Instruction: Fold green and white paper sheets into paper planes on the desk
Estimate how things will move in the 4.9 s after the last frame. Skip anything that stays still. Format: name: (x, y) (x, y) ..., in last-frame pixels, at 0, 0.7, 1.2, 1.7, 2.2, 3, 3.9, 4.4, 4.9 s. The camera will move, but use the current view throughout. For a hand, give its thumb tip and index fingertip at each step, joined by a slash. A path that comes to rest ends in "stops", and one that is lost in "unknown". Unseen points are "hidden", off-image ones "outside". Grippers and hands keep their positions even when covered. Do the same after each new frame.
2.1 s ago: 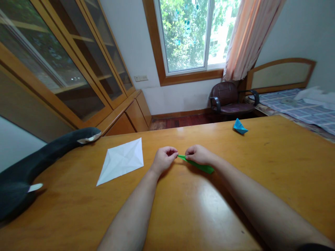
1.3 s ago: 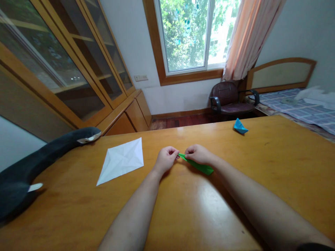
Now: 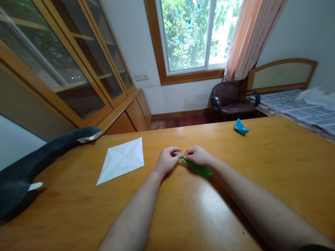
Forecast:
green folded paper: (198, 168) (191, 166) (186, 157) (183, 152) (184, 151) (187, 158) (189, 161) (190, 161) (192, 161)
left hand: (183, 156)/(181, 152) (184, 154)/(177, 145) (178, 150)/(172, 145) (174, 147)/(168, 144) (174, 149)/(171, 147) (183, 162)/(182, 162) (186, 163)/(185, 162) (187, 162)/(187, 161) (187, 165)/(190, 162)
right hand: (184, 158)/(186, 162) (182, 159)/(185, 161) (187, 159)/(184, 156) (187, 149)/(191, 151) (190, 147)/(192, 149) (189, 156)/(189, 157) (191, 155)/(192, 155) (192, 154)/(194, 153) (194, 152)/(194, 152)

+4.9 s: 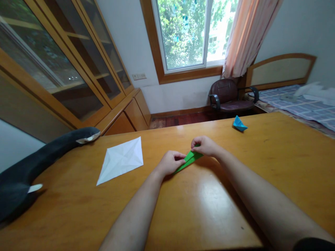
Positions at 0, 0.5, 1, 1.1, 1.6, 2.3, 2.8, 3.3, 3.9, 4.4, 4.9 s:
green folded paper: (191, 159) (192, 164) (187, 150) (185, 146) (187, 145) (192, 153) (179, 145) (179, 143) (176, 144) (175, 146) (177, 143)
left hand: (185, 163)/(189, 160) (189, 171)/(192, 168) (186, 161)/(187, 156) (185, 157)/(185, 152) (188, 158)/(188, 154) (190, 164)/(192, 159) (183, 152)/(180, 145) (183, 151)/(179, 143) (182, 150)/(180, 149) (175, 146)/(172, 138) (169, 144)/(164, 137)
right hand: (193, 150)/(193, 150) (193, 154)/(193, 153) (193, 135)/(195, 130) (189, 139)/(192, 139) (183, 150)/(186, 149) (193, 133)/(196, 138) (179, 154)/(184, 156) (181, 156)/(183, 156) (179, 159)/(183, 160) (180, 160)/(182, 160) (181, 157)/(183, 158)

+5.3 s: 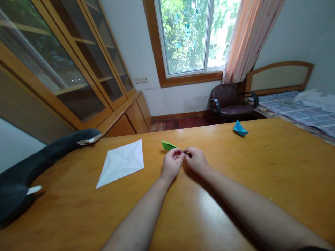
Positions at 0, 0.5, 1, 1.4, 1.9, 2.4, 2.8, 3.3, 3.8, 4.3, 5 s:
green folded paper: (172, 146) (172, 143) (169, 144) (168, 146) (168, 146) (183, 157) (186, 154) (189, 156) (185, 158) (185, 159) (188, 158)
left hand: (186, 154)/(182, 151) (181, 151)/(176, 150) (181, 151)/(179, 147) (182, 153)/(177, 144) (182, 153)/(179, 146) (185, 169)/(184, 166) (179, 161)/(179, 156) (181, 158)/(182, 158) (181, 158)/(181, 159) (181, 158)/(182, 159) (180, 160)/(182, 160)
right hand: (185, 154)/(181, 154) (182, 156)/(177, 157) (183, 156)/(180, 158) (183, 155)/(180, 155) (183, 156)/(182, 155) (189, 148)/(190, 140) (192, 155)/(193, 140) (197, 154)/(195, 147) (185, 157)/(184, 157) (185, 156)/(186, 158) (195, 154)/(193, 154)

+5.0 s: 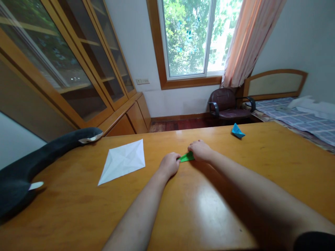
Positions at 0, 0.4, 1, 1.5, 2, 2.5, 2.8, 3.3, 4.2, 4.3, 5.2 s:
green folded paper: (187, 158) (183, 160) (182, 160) (182, 160) (182, 160) (181, 161) (182, 160) (183, 159) stops
left hand: (180, 160)/(182, 160) (180, 160)/(181, 161) (179, 162)/(180, 164) (178, 162)/(178, 166) (174, 164)/(177, 166) (172, 164)/(175, 166) (175, 162)/(176, 163) (180, 161)/(179, 163) (180, 159)/(181, 159) stops
right hand: (194, 154)/(192, 154) (185, 157)/(185, 158) (187, 161)/(189, 162) (187, 162)/(186, 163) (187, 161)/(185, 163) (186, 160)/(186, 163) (186, 160)/(187, 162) (186, 161)/(186, 162) (185, 159)/(186, 160) stops

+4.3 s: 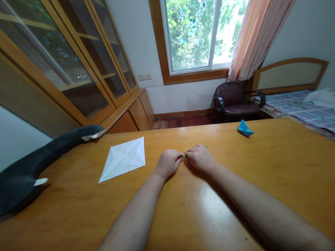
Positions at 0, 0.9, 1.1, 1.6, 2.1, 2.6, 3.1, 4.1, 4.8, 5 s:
green folded paper: (184, 156) (185, 155) (185, 155) (185, 155) (185, 156) (185, 156) (184, 155) (184, 155) (208, 147) (208, 146)
left hand: (183, 158)/(183, 158) (182, 158)/(182, 157) (181, 157)/(181, 157) (181, 157)/(181, 159) (180, 158)/(180, 160) (179, 158)/(181, 158) (178, 157)/(182, 150) (182, 158)/(183, 155) (182, 157)/(183, 158) (184, 157)/(184, 158)

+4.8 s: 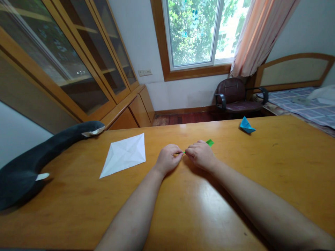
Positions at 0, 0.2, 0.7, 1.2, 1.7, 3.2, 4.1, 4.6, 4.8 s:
green folded paper: (209, 144) (209, 143) (185, 151) stops
right hand: (188, 153)/(190, 157) (187, 153)/(189, 157) (186, 153)/(189, 155) (188, 152)/(190, 154) (187, 153)/(190, 156) (188, 151)/(188, 152) stops

